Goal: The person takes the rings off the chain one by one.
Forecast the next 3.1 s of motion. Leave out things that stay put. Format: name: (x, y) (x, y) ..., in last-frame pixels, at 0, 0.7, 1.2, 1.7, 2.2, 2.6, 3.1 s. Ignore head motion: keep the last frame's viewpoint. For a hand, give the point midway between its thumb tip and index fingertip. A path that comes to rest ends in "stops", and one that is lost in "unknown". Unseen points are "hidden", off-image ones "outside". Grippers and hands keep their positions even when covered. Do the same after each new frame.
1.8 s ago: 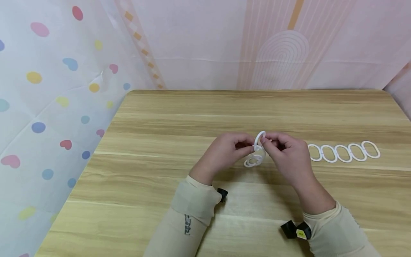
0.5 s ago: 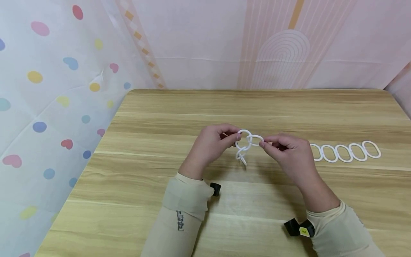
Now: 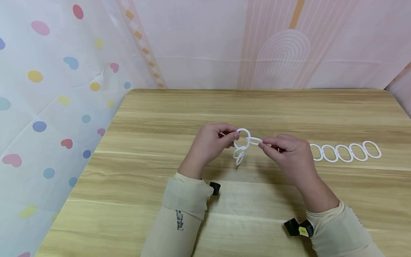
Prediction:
white plastic C-ring: (254, 141) (256, 140) (263, 142) (269, 144) (278, 146) (282, 149) (285, 150)
right hand: (251, 144) (253, 142) (259, 143) (265, 144) (272, 146) (276, 151) (281, 152)

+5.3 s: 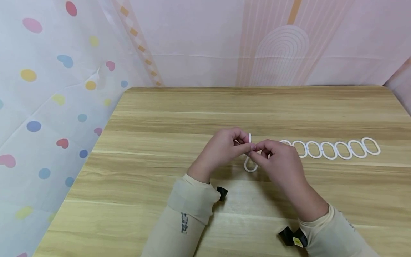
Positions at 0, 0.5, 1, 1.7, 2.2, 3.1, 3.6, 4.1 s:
white plastic ring chain: (250, 160) (250, 160) (250, 156) (251, 153) (247, 148) (248, 147) (238, 140) (240, 140)
white plastic C-ring: (250, 141) (251, 141) (254, 140) (257, 141) (258, 144) (261, 142) (266, 139) (270, 137)
left hand: (241, 147) (243, 145) (237, 144) (237, 148) (233, 144) (233, 143) (223, 136) (225, 136)
right hand: (240, 152) (245, 149) (248, 147) (251, 147) (253, 148) (257, 145) (262, 142) (268, 141)

